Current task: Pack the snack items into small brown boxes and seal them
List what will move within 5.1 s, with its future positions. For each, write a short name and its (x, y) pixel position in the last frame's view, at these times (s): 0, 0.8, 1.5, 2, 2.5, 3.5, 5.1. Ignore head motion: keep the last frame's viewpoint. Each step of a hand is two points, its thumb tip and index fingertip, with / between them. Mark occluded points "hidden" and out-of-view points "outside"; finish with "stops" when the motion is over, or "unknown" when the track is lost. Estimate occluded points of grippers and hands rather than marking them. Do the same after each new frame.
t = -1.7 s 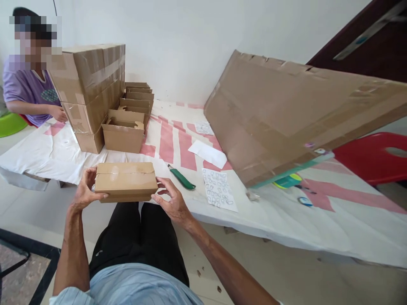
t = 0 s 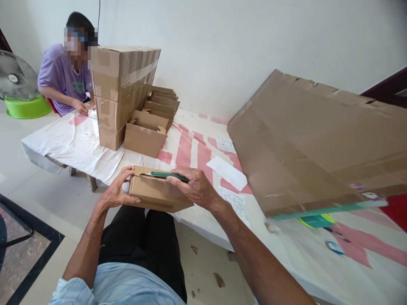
small brown cardboard box: (159, 190) (159, 190) (160, 190) (160, 189) (162, 181) (162, 176) (164, 177)
green utility knife: (169, 176) (170, 177) (164, 174) (207, 182) (198, 193) (202, 201) (202, 201)
left hand: (140, 202)/(138, 175) (139, 202)/(138, 174) (141, 202)/(139, 175) (141, 199)/(140, 171) (144, 189)/(142, 155) (145, 182)/(143, 153) (144, 185)/(140, 153)
right hand: (168, 176)/(165, 180) (171, 177)/(170, 181) (164, 174)/(172, 179) (206, 180)/(211, 183) (199, 194)/(197, 194) (179, 201)/(173, 199) (175, 179)/(171, 178)

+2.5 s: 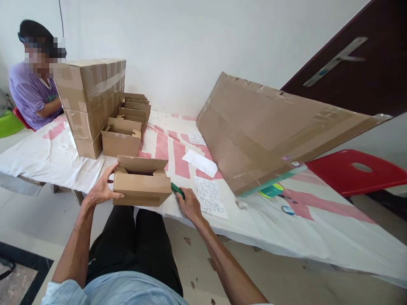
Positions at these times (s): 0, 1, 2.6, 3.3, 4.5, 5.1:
purple snack pack: hidden (145, 180) (142, 180) (145, 180) (138, 132) (132, 137)
left hand: (125, 195)/(119, 163) (125, 189)/(121, 160) (125, 191)/(119, 161) (126, 193)/(120, 162) (130, 136)/(128, 130) (127, 137)/(128, 136)
right hand: (177, 191)/(177, 190) (159, 200)/(154, 199) (155, 180)/(152, 180) (151, 175)/(154, 180) (153, 136)/(145, 127) (143, 136)/(138, 139)

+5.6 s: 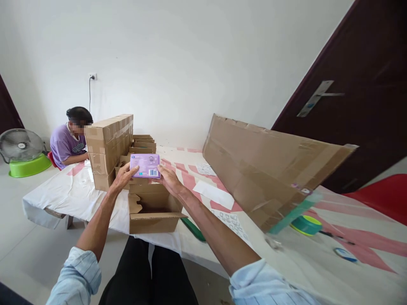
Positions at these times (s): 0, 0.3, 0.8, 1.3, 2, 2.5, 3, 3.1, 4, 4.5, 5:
small brown cardboard box: (155, 211) (155, 211) (155, 211) (160, 210) (163, 210) (164, 210) (165, 209) (166, 209) (166, 208) (161, 208) (161, 208)
purple snack pack: (145, 166) (147, 155) (139, 152) (126, 174) (132, 186) (133, 184) (135, 176) (136, 175) (138, 171) stops
left hand: (139, 166)/(140, 165) (139, 157)/(141, 154) (134, 161)/(129, 149) (123, 182)/(118, 172) (126, 193)/(123, 191) (136, 194)/(134, 197) (139, 181)/(137, 179) (139, 180)/(137, 181) (135, 193)/(133, 193) (145, 221)/(140, 210) (145, 218)/(139, 214)
right hand: (155, 164)/(149, 165) (162, 155)/(152, 154) (162, 170)/(162, 156) (172, 192)/(173, 196) (176, 196)/(175, 200) (177, 197)/(177, 203) (180, 197)/(177, 201) (180, 197)/(177, 200) (182, 196)/(183, 203) (191, 194)/(182, 197) (174, 230)/(177, 212)

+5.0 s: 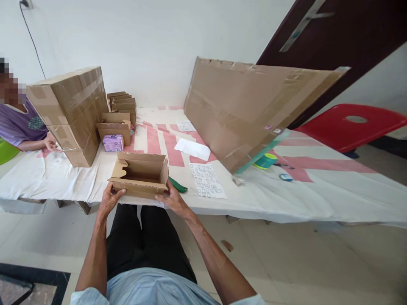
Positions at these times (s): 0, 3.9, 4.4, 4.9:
small brown cardboard box: (140, 176) (111, 157) stops

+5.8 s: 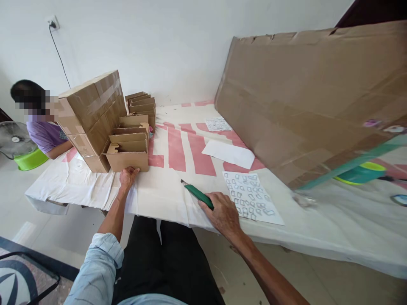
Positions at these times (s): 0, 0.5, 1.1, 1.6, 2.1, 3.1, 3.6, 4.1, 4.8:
green utility knife: (199, 196) (199, 195) (199, 194) (197, 192) (197, 195) (170, 140) (162, 124) (171, 151) (177, 162)
left hand: (137, 169)/(136, 173) (136, 163)/(134, 170) (136, 160)/(134, 166) (136, 164)/(134, 161) (143, 192)/(145, 191) (136, 168)/(138, 168) (137, 169)/(138, 167) (135, 169)/(136, 164) (133, 166)/(134, 161)

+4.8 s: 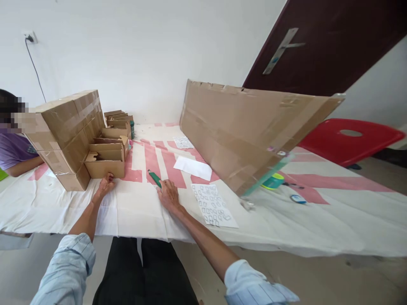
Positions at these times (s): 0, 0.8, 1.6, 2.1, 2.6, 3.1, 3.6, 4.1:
left hand: (114, 183)/(114, 178) (125, 215)/(127, 209) (130, 221)/(130, 215) (128, 219)/(129, 214) unknown
right hand: (159, 188)/(158, 184) (157, 209)/(154, 208) unknown

